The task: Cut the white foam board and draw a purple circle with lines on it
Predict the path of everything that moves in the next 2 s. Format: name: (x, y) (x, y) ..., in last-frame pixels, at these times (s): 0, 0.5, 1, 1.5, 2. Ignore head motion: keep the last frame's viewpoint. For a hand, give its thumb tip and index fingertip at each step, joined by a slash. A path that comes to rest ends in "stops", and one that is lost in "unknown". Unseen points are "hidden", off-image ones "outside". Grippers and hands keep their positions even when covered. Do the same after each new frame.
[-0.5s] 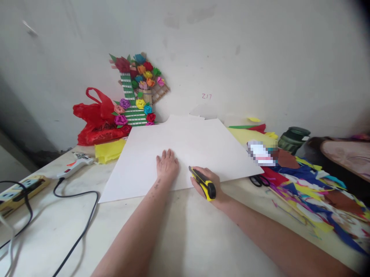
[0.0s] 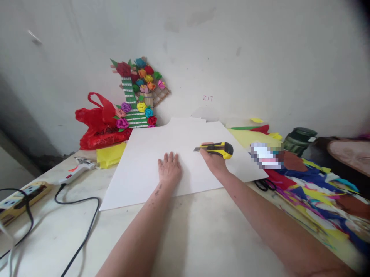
yellow and black utility knife: (206, 174) (205, 161) (204, 139) (197, 134) hidden
white foam board: (151, 160) (149, 168) (147, 178) stops
left hand: (178, 163)/(177, 155) (181, 158)/(180, 151) (184, 163)/(178, 160) (187, 162)/(179, 153) (184, 160)/(180, 153)

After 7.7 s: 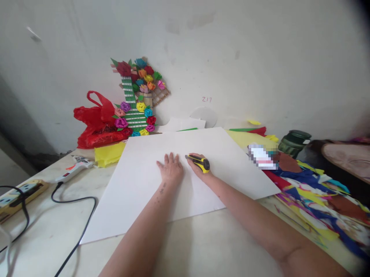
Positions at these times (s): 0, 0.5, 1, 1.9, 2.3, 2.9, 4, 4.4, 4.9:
yellow and black utility knife: (198, 161) (208, 161) (217, 177) (227, 195) (212, 227) (217, 203) stops
white foam board: (145, 177) (145, 177) (143, 176) (156, 167) (138, 157) (137, 160) (144, 142) (144, 145) (156, 140)
white foam board: (224, 164) (224, 164) (235, 169) (241, 164) (241, 152) (234, 154) (225, 129) (229, 130) (225, 130)
left hand: (179, 163)/(178, 155) (179, 162)/(178, 152) (168, 154)/(164, 148) (193, 187)/(198, 175) (189, 152)/(195, 143) (179, 152)/(181, 143) (169, 171)/(176, 149) (172, 170)/(178, 152) (206, 188)/(201, 192)
right hand: (189, 159)/(189, 155) (197, 156)/(197, 154) (206, 166)/(205, 158) (214, 176)/(213, 164) (199, 202)/(190, 201) (209, 180)/(202, 164) (220, 163)/(219, 158) (220, 162)/(220, 158) (225, 158)/(223, 154)

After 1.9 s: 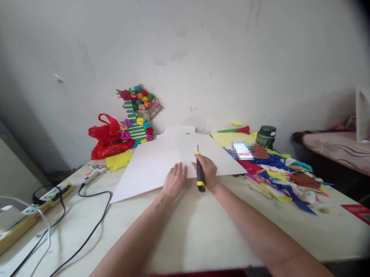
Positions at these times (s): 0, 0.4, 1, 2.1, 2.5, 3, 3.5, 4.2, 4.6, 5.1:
yellow and black utility knife: (200, 173) (189, 193) (192, 178) stops
white foam board: (153, 164) (139, 155) (139, 158) (143, 145) (143, 148) (151, 143) (155, 145) (143, 136) stops
white foam board: (211, 153) (204, 143) (198, 145) (194, 130) (198, 130) (198, 131) (201, 130) (214, 117) (213, 123) (216, 115)
left hand: (181, 175)/(186, 167) (174, 148)/(179, 142) (167, 149)/(169, 144) (161, 163)/(165, 147) (164, 163)/(167, 150) (184, 168)/(183, 174) (174, 157)/(174, 156) (171, 160)/(166, 153) (168, 163)/(165, 158) (171, 163)/(167, 158)
right hand: (194, 164)/(193, 156) (185, 183)/(178, 183) (190, 167)/(186, 157) (195, 153)/(195, 150) (196, 153)/(196, 151) (201, 151)/(200, 148) (204, 146)/(203, 143) (200, 150)/(203, 143) (200, 153)/(202, 148) (203, 152)/(204, 150)

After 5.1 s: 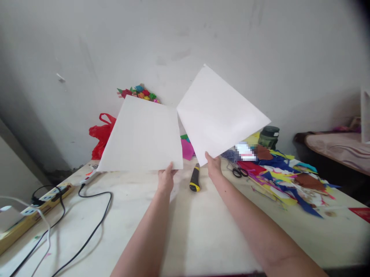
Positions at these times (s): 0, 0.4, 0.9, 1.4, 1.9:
white foam board: (146, 135) (145, 135) (137, 135) (144, 143) (146, 140)
white foam board: (219, 115) (174, 112) (213, 112) (203, 128) (201, 131)
left hand: (173, 163)/(169, 158) (182, 164)/(181, 162) (165, 164)/(161, 160) (151, 163)/(151, 160) (153, 160)/(153, 156)
right hand: (205, 152)/(206, 150) (202, 161)/(198, 154) (205, 153)/(204, 152) (207, 151)/(208, 147) (191, 162)/(192, 158)

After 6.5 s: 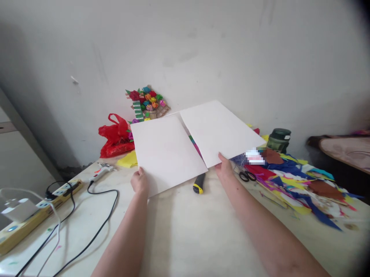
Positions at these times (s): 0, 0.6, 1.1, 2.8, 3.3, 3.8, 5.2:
white foam board: (166, 152) (168, 155) (170, 156) (157, 151) (162, 155) (164, 160) (160, 152)
white foam board: (220, 132) (212, 128) (244, 123) (238, 116) (246, 113) (234, 117) (231, 125)
right hand: (218, 153)/(220, 150) (219, 151)/(222, 148) (229, 146)/(232, 145) (224, 148)/(227, 145) (227, 148)/(230, 147) (221, 148)/(221, 147) (233, 150)/(235, 147)

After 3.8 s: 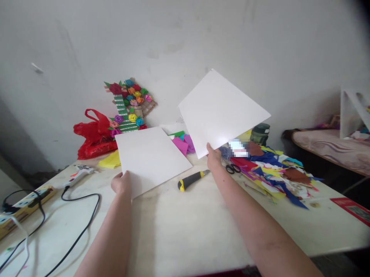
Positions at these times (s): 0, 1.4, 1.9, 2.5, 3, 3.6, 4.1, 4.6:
white foam board: (151, 158) (147, 150) (156, 159) (153, 160) stops
white foam board: (220, 112) (218, 120) (207, 118) (191, 116) (206, 113) (198, 121) (200, 122) (201, 123)
left hand: (128, 171)/(125, 172) (124, 168)/(123, 170) (129, 163)/(121, 162) (169, 148)/(171, 152) (175, 154)/(175, 156) (175, 156)/(174, 156) (174, 155)/(174, 156) (172, 153)/(171, 154)
right hand: (208, 143)/(208, 142) (219, 145)/(222, 142) (215, 141)/(217, 139) (210, 140)/(212, 139) (217, 137)/(219, 135) (212, 139)/(214, 137) (214, 140)/(216, 138) (215, 143)/(224, 139)

